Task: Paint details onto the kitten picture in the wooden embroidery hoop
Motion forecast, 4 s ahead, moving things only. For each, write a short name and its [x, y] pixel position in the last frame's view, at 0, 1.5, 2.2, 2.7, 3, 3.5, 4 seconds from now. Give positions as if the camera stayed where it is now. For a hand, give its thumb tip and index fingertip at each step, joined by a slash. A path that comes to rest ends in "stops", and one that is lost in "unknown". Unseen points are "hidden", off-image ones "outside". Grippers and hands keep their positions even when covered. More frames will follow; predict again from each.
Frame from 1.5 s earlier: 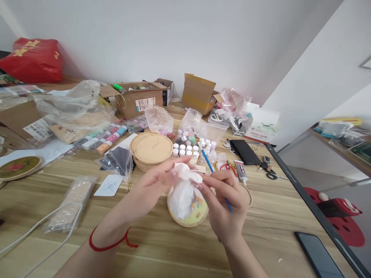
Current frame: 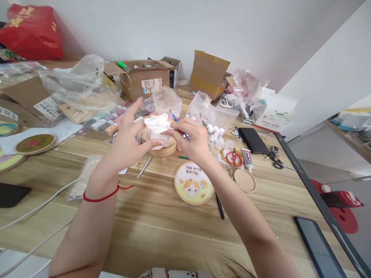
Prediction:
white tissue: [158, 127] [89, 148] stops
blue paintbrush: [181, 129] [223, 153] [169, 131] [217, 164] [211, 167] [207, 164] [219, 167]
left hand: [164, 138]/[156, 128] [130, 145]/[168, 149] [133, 169]/[177, 169] [144, 166]/[190, 171] [148, 165]/[191, 177] [183, 186]/[165, 191] [185, 197]/[170, 191]
right hand: [167, 128]/[166, 133] [232, 165]/[223, 152] [167, 152]/[155, 142] [213, 169]/[209, 168] [209, 174]/[207, 173] [232, 172]/[236, 182] [238, 183]/[241, 183]

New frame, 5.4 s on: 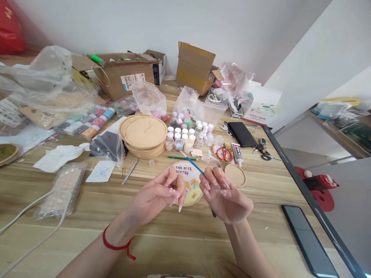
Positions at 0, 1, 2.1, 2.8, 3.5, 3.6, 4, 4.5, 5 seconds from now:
blue paintbrush: [200, 171] [208, 172] [201, 169] [206, 171] [226, 176] [225, 177] [222, 174] [233, 185] [232, 180]
left hand: [177, 191]/[168, 188] [165, 177]/[180, 165] [181, 204]/[187, 180] [170, 186]/[170, 163] [148, 175]/[141, 190] [149, 175]/[143, 190] [150, 176]/[145, 189] [162, 179]/[157, 160] [172, 199]/[165, 165]
right hand: [227, 194]/[225, 188] [195, 192]/[193, 176] [200, 192]/[190, 177] [201, 190]/[199, 171] [216, 189]/[222, 196] [217, 188]/[223, 198] [218, 185]/[222, 196] [224, 195]/[230, 183] [222, 195]/[226, 175]

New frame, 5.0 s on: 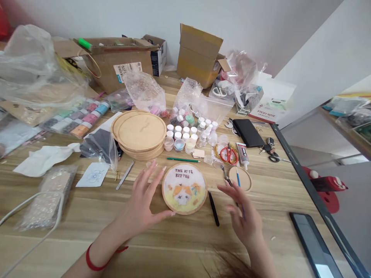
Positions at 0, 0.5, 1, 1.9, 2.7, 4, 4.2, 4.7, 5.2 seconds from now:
blue paintbrush: [240, 189] [228, 178] [234, 185] [239, 190] [239, 194] [241, 197] [240, 197] [239, 196] [227, 187]
left hand: [171, 208]/[164, 170] [176, 220]/[167, 170] [176, 214]/[168, 170] [175, 213]/[170, 173] [184, 223]/[172, 168] [184, 216]/[167, 166] [183, 213]/[164, 165] [182, 210]/[161, 164] [177, 213]/[162, 165]
right hand: [227, 206]/[233, 184] [200, 214]/[221, 177] [205, 208]/[229, 178] [280, 211]/[246, 195] [231, 202]/[223, 193] [232, 201]/[225, 192] [232, 202]/[225, 192] [230, 202]/[223, 193] [204, 204]/[218, 178]

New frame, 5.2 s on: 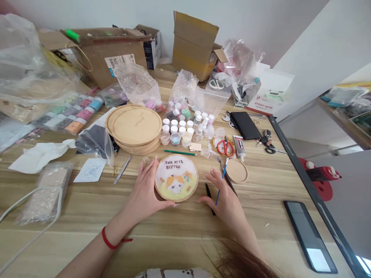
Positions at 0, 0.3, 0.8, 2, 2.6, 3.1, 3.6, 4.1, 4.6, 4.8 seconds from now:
blue paintbrush: [222, 178] [219, 174] [214, 167] [207, 163] [218, 169] [222, 170] [222, 171] [221, 172] [219, 172] [218, 172]
wooden hoop with kitten picture: [176, 178] [176, 178] [176, 178] [176, 177] [182, 179] stops
left hand: [175, 204]/[158, 158] [171, 206]/[158, 159] [169, 202]/[159, 159] [169, 202]/[160, 157] [175, 206]/[157, 158] [172, 216]/[149, 159] [170, 217]/[150, 163] stops
right hand: [201, 195]/[213, 170] [197, 197]/[211, 167] [194, 197]/[209, 165] [184, 202]/[208, 159] [193, 204]/[223, 159] [195, 214]/[229, 163] [194, 213]/[227, 165] [194, 213]/[227, 166] [192, 213]/[224, 166] [191, 214]/[223, 166]

